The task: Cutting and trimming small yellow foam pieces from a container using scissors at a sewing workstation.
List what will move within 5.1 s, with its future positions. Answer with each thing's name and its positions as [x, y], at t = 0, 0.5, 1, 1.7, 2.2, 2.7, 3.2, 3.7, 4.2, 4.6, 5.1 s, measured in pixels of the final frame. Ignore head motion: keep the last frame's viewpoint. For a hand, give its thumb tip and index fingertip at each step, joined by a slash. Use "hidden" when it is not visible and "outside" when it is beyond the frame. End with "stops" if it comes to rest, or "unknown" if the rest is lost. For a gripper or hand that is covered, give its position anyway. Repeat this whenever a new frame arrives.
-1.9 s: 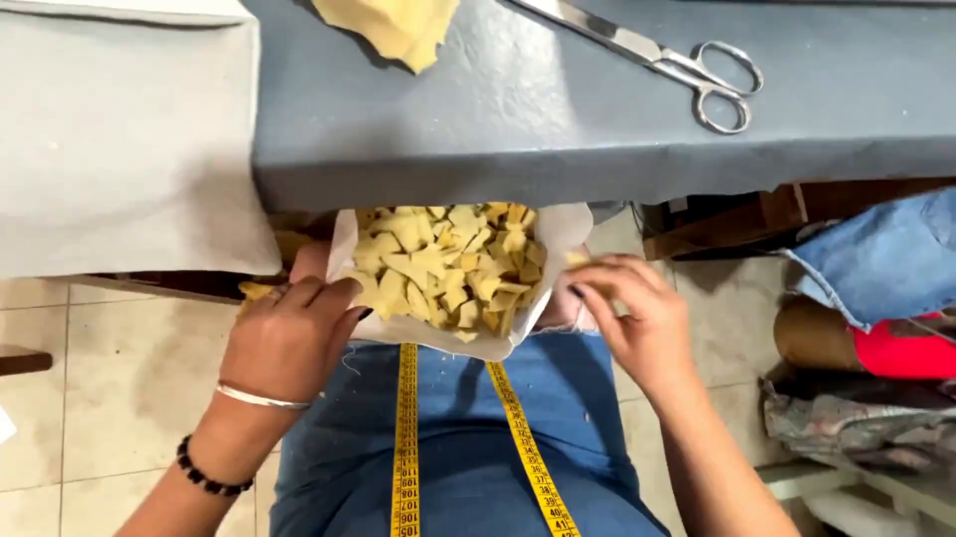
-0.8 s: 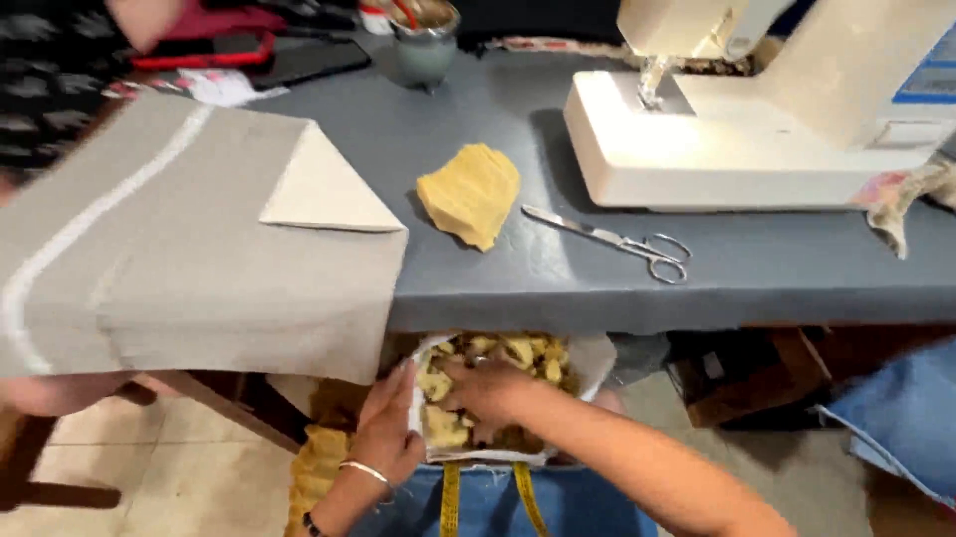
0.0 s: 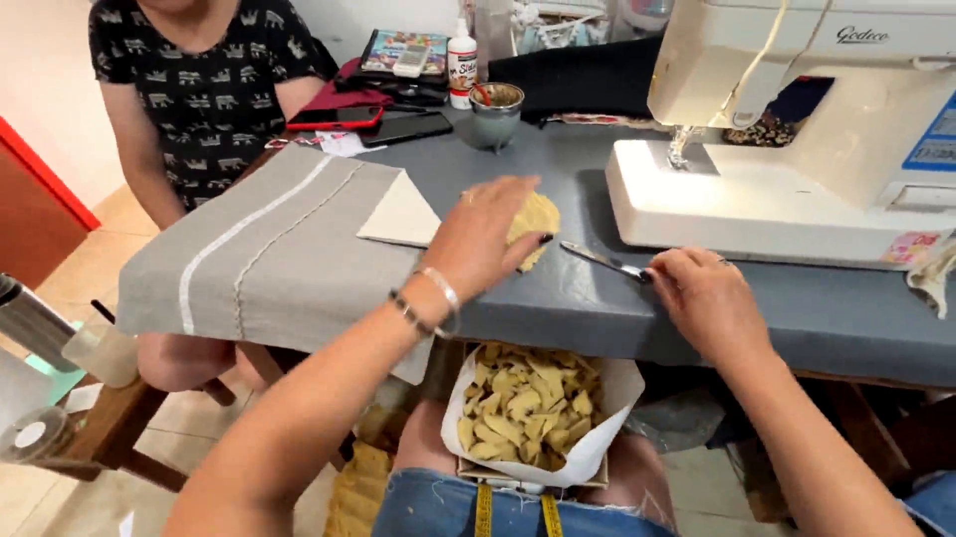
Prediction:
metal scissors: [627, 270] [640, 276] [660, 291] [628, 474] [549, 492] [532, 474] [532, 470] [532, 477] [543, 472] [530, 474] [548, 487]
large yellow foam piece: [530, 227] [541, 224] [540, 290] [500, 456] [495, 485] [491, 480] [486, 480] [474, 459] [474, 461] [473, 465] [457, 466]
left hand: [540, 240]/[538, 186] [543, 257]/[522, 174] [525, 330]/[537, 249] [480, 469]/[492, 400] [486, 492]/[495, 422] [490, 475]/[503, 420] [478, 474]/[504, 421] [478, 446]/[498, 399] [473, 448]/[489, 405] [482, 454]/[494, 404] [482, 422]/[482, 389]
right hand: [650, 278]/[658, 273] [694, 307]/[674, 288] [709, 330]/[684, 299] outside/[639, 520] outside/[562, 527] [513, 508]/[534, 516] [508, 510]/[536, 508] [511, 515]/[533, 529] [545, 498]/[538, 524] [506, 511]/[530, 509] outside/[541, 480]

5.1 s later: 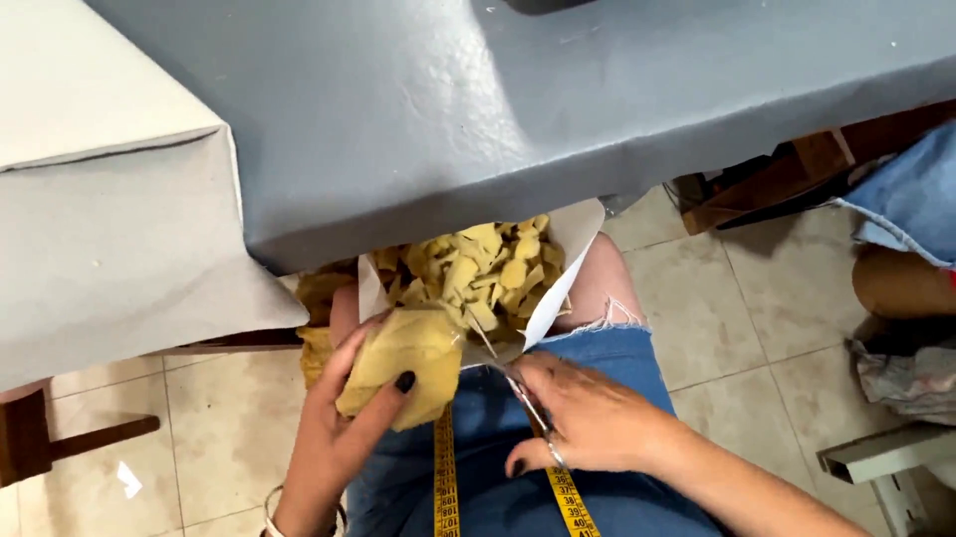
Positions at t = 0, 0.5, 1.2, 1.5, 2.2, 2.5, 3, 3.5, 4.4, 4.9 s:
metal scissors: [512, 380] [484, 355] [499, 361] [487, 354] [522, 355] [496, 354] [498, 346] [504, 364] [503, 375] [490, 361]
large yellow foam piece: [405, 365] [424, 358] [429, 372] [437, 359] [419, 364] [434, 368] [424, 355] [431, 364] [431, 363] [418, 355]
left hand: [404, 384]/[389, 318] [431, 356]/[411, 313] [437, 380]/[420, 316] [442, 350]/[446, 327] [420, 361]/[404, 316] [440, 366]/[434, 318] [413, 344]/[413, 312] [427, 370]/[434, 328] [421, 361]/[436, 325] [417, 362]/[422, 310]
right hand: [504, 471]/[503, 372] [480, 426]/[520, 380] [508, 449]/[531, 359] [490, 424]/[524, 371] [540, 429]/[538, 386] [504, 441]/[519, 356] [500, 395]/[530, 383] [517, 450]/[523, 376] [523, 456]/[520, 403] [501, 434]/[521, 397]

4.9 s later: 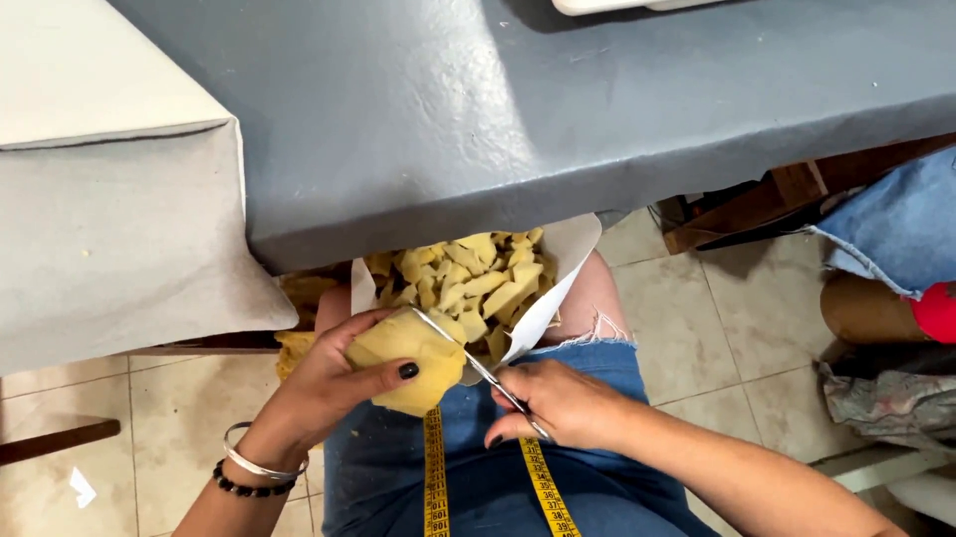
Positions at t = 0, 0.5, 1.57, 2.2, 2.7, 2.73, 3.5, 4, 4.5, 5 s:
metal scissors: [481, 370] [503, 362] [488, 352] [487, 361] [483, 345] [483, 346] [489, 359] [494, 341] [497, 362] [488, 353]
large yellow foam piece: [409, 361] [402, 354] [422, 354] [439, 377] [441, 353] [442, 352] [440, 371] [427, 344] stops
left hand: [409, 369]/[414, 316] [401, 366]/[403, 301] [434, 354]/[432, 306] [447, 379]/[452, 328] [454, 336]/[452, 332] [456, 336]/[453, 331] [435, 369]/[443, 329] [418, 339]/[417, 296] [432, 364]/[448, 313] [441, 347]/[453, 307]
right hand: [489, 444]/[510, 407] [516, 430]/[528, 406] [496, 410]/[523, 389] [489, 443]/[518, 359] [489, 402]/[521, 376] [489, 402]/[521, 377] [496, 450]/[515, 365] [497, 405]/[523, 391] [506, 460]/[513, 376] [489, 430]/[525, 386]

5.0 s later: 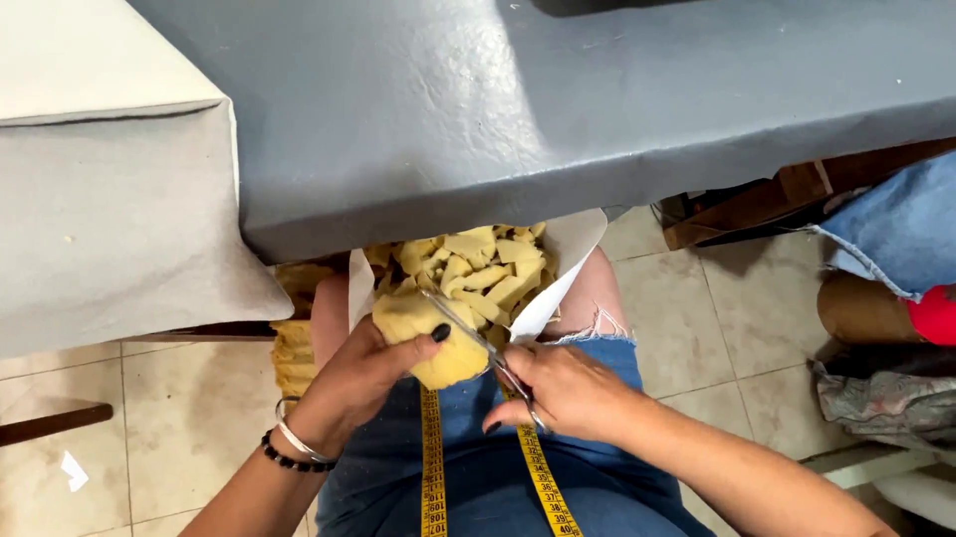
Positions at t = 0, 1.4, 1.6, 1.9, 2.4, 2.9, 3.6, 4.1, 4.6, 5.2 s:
large yellow foam piece: [432, 337] [422, 326] [420, 324] [421, 327] [415, 327] [407, 325] [404, 328] [421, 334] [419, 331] [422, 343]
left hand: [441, 343]/[454, 302] [449, 336]/[455, 317] [446, 336]/[450, 311] [436, 351]/[443, 298] [416, 338]/[421, 291] [417, 333]/[427, 291] [397, 340]/[407, 295] [423, 350]/[442, 318] [420, 342]/[417, 299] [442, 356]/[446, 315]
right hand: [488, 428]/[525, 383] [486, 424]/[518, 388] [487, 425]/[517, 390] [507, 417]/[524, 398] [504, 456]/[510, 386] [481, 430]/[510, 391] [516, 428]/[525, 400] [483, 450]/[508, 400] [503, 431]/[520, 400] [485, 438]/[523, 376]

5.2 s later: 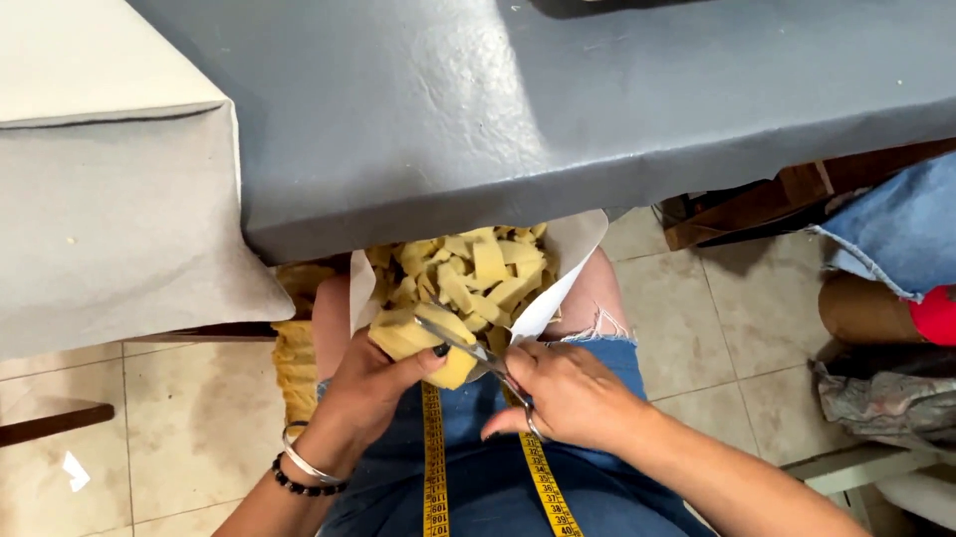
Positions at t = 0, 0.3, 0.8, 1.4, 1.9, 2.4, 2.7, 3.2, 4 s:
metal scissors: [485, 358] [486, 351] [491, 353] [485, 339] [491, 350] [489, 352] [483, 335] [503, 341] [490, 336]
large yellow foam piece: [424, 343] [423, 334] [435, 337] [449, 344] [441, 344] [454, 351] [454, 340] [437, 336] [445, 338]
left hand: [443, 356]/[448, 315] [437, 344]/[446, 304] [427, 345]/[426, 282] [455, 332]/[465, 312] [457, 352]/[450, 304] [455, 351]/[458, 348] [455, 331]/[463, 331] [451, 341]/[441, 290] [453, 354]/[439, 278]
right hand: [487, 438]/[525, 376] [494, 431]/[520, 393] [500, 452]/[520, 368] [483, 419]/[529, 373] [496, 441]/[522, 367] [490, 448]/[521, 364] [486, 418]/[528, 372] [514, 431]/[524, 375] [485, 415]/[525, 377]

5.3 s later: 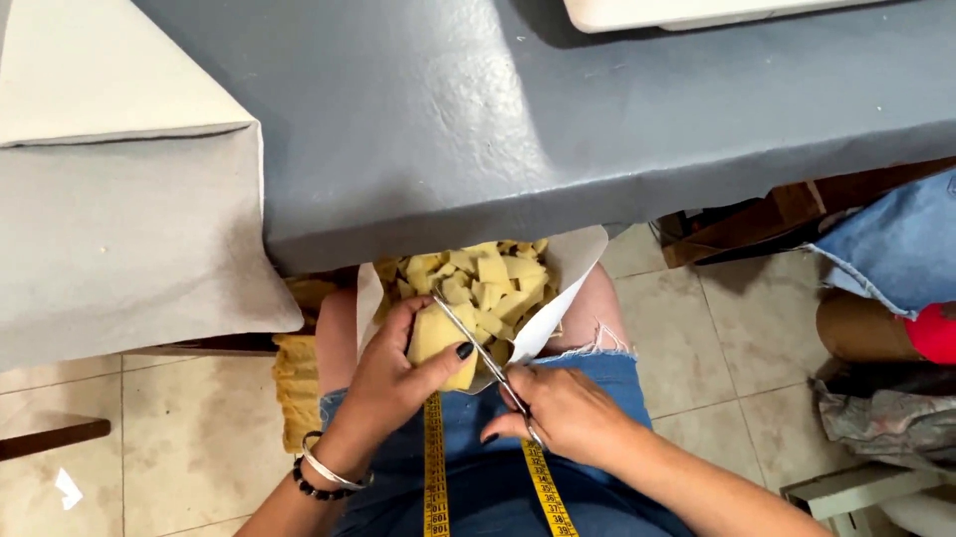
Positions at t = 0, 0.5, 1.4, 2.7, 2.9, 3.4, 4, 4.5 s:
metal scissors: [488, 362] [497, 361] [484, 362] [568, 343] [538, 357] [510, 362] [517, 405] [651, 339]
large yellow foam piece: [442, 345] [431, 348] [444, 332] [480, 366] [475, 289] hidden hidden hidden
left hand: [460, 351]/[440, 306] [440, 362]/[440, 300] [461, 361]/[458, 301] [494, 414]/[488, 350] [495, 321]/[474, 266] [499, 308]/[481, 243] [476, 297]/[469, 289] [460, 326]/[468, 278]
right hand: [483, 439]/[520, 404] [492, 430]/[524, 408] [473, 428]/[508, 393] [549, 420]/[556, 405] [539, 390]/[525, 351] [523, 388]/[540, 388] [519, 430]/[525, 422] [616, 387]/[628, 380]

